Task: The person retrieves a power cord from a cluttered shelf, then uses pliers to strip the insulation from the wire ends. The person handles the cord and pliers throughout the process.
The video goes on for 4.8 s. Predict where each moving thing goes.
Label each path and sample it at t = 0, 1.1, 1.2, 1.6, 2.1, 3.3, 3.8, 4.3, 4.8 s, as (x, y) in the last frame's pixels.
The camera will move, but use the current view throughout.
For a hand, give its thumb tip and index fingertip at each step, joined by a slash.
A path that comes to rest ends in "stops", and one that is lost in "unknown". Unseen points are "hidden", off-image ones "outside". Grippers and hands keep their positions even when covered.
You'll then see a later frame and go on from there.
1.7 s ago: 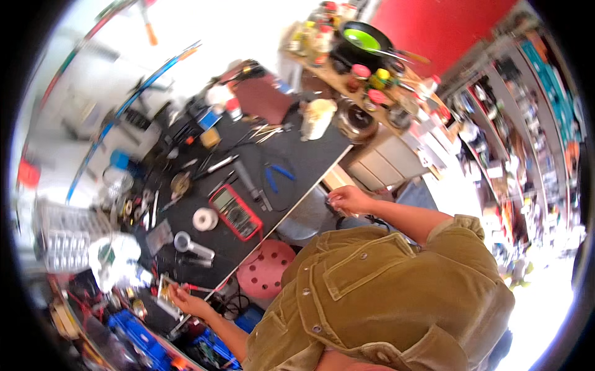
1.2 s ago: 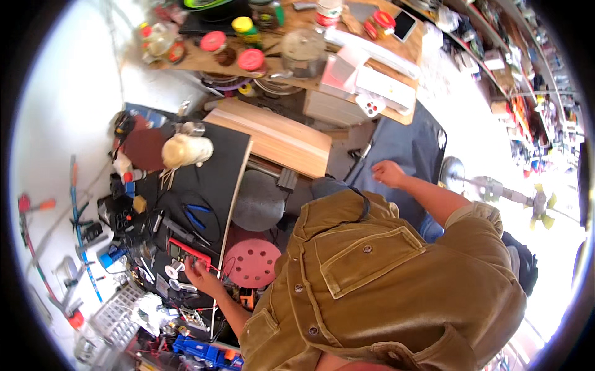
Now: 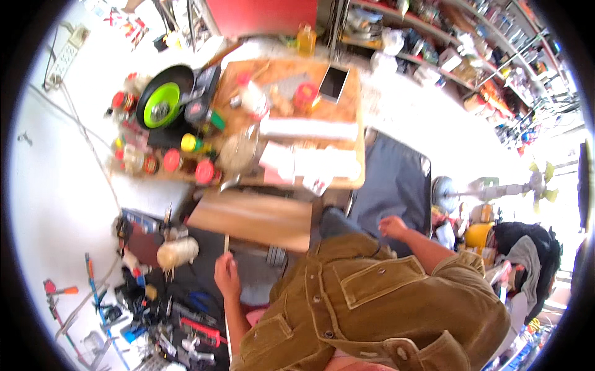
left hand: (233, 262)/(231, 255) (320, 222)/(319, 218) (319, 216)/(318, 212) (324, 212)/(323, 207) (356, 157)/(354, 157) (349, 106)/(346, 106) (383, 13)/(381, 13) outside outside
right hand: (379, 228)/(380, 226) (402, 184)/(401, 180) (404, 177)/(403, 173) (366, 85)/(366, 83) (351, 80)/(347, 79) (348, 81)/(349, 83) (381, 33)/(378, 31) (409, 55)/(407, 57) (415, 48)/(412, 49)

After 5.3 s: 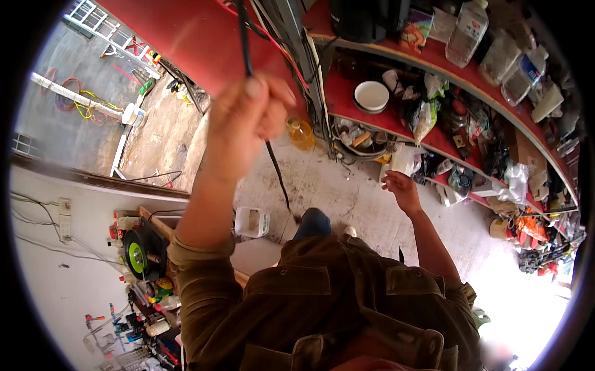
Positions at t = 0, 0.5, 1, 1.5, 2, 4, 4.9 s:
black power cord with plug: (260, 116) (310, 48) (295, 69) (290, 42) (285, 43) outside outside
left hand: (249, 78)/(286, 99) (322, 144)/(326, 143) (304, 133)/(312, 116) (277, 130)/(282, 122) (259, 107)/(265, 102) (161, 40)/(165, 31) (200, 20)/(207, 9)
right hand: (388, 182)/(386, 174) (308, 63)/(309, 53) (317, 43)/(320, 36) outside outside unknown

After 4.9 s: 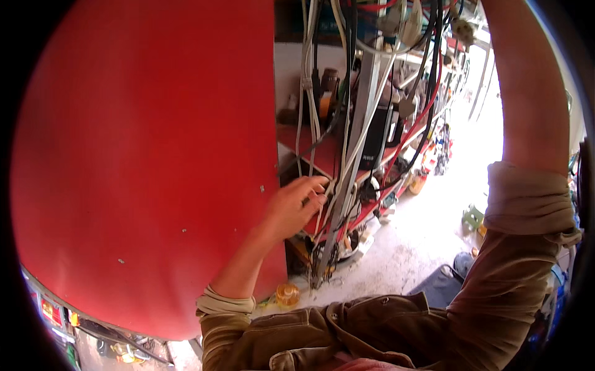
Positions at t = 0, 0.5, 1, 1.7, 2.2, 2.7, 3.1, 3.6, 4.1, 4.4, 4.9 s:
black power cord with plug: (316, 46) (316, 46) (316, 46) (316, 46) (316, 46) (316, 46) (316, 46) (316, 46) (316, 46) (317, 17) (323, 19)
beige power cord with plug: hidden hidden (265, 178) (363, 266) (346, 275) (350, 270) (359, 270) (370, 280) (365, 275) (365, 271) (372, 273)
left hand: (317, 199)/(319, 181) (285, 167)/(287, 155) (312, 200)/(316, 204) (262, 278)/(259, 276) (217, 304)/(212, 303) (355, 285)/(347, 281) (314, 232)/(308, 227) (331, 239)/(327, 242) (334, 204)/(326, 200) (323, 71)/(309, 56) (313, 69)/(320, 75)

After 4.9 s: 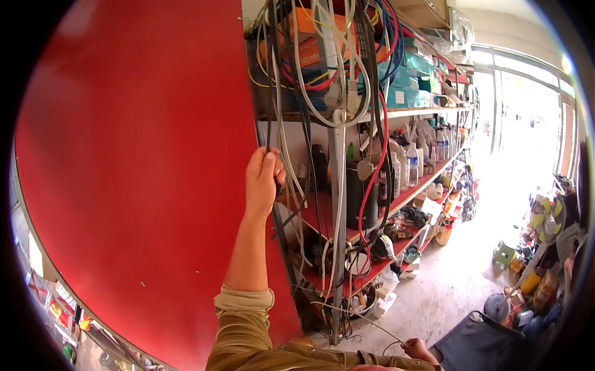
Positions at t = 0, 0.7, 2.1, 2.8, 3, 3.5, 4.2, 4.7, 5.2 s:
black power cord with plug: (270, 116) (290, 173) (267, 214) (349, 147) (227, 226) (139, 116) (143, 68) (147, 50) (166, 83)
beige power cord with plug: (377, 326) (369, 326) (355, 320) (354, 300) (346, 271) (328, 220) (363, 208) (282, 237) (307, 214)
left hand: (273, 154)/(280, 157) (279, 258)/(285, 259) (261, 236)/(269, 233) (309, 307)/(311, 310) (230, 287)/(233, 291) (135, 224)/(145, 227) (117, 193)/(127, 194) (110, 181)/(120, 182) (163, 146)/(179, 147)
right hand: (401, 346)/(405, 351) (397, 345)/(402, 348) (388, 334)/(385, 338) (386, 292)/(384, 293) (457, 240)/(451, 242) (499, 251)/(500, 243) (478, 251)/(476, 260) (378, 344)/(369, 334) (306, 352)/(296, 318)

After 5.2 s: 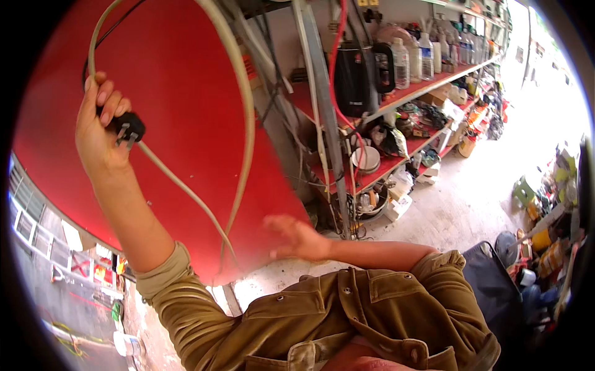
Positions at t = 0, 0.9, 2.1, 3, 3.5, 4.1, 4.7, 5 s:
black power cord with plug: (112, 30) (55, 79) (82, 118) (303, 280) (398, 267) (439, 307) (477, 229) (499, 213)
beige power cord with plug: (244, 93) (184, 196) hidden hidden hidden hidden hidden hidden
left hand: (87, 84)/(99, 77) (31, 169)/(36, 163) outside (351, 292)/(356, 290) (343, 308)/(347, 308) (389, 277)/(388, 279) (427, 221)/(425, 220) (460, 204)/(460, 204)
right hand: (276, 254)/(269, 214) (428, 223)/(426, 223) unknown

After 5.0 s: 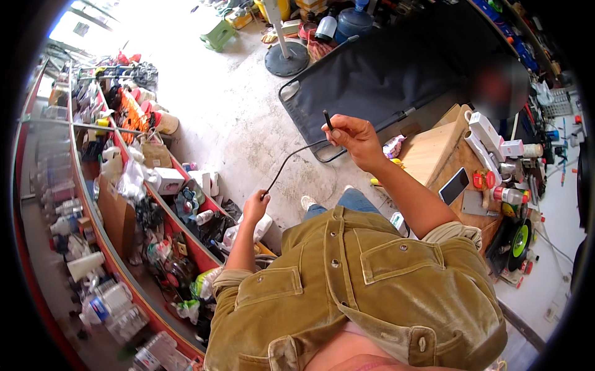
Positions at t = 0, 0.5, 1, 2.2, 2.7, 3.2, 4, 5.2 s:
black power cord with plug: (293, 154) (288, 117) (210, 47) (127, 31) (125, 11) outside outside outside
left hand: (270, 197)/(266, 193) (274, 160)/(270, 155) (209, 48)/(211, 40) (117, 34)/(119, 32) (121, 12)/(123, 10) outside outside outside
right hand: (331, 134)/(325, 130) (321, 69)/(317, 67) (215, 54)/(212, 55) (134, 12)/(134, 15) outside outside outside outside

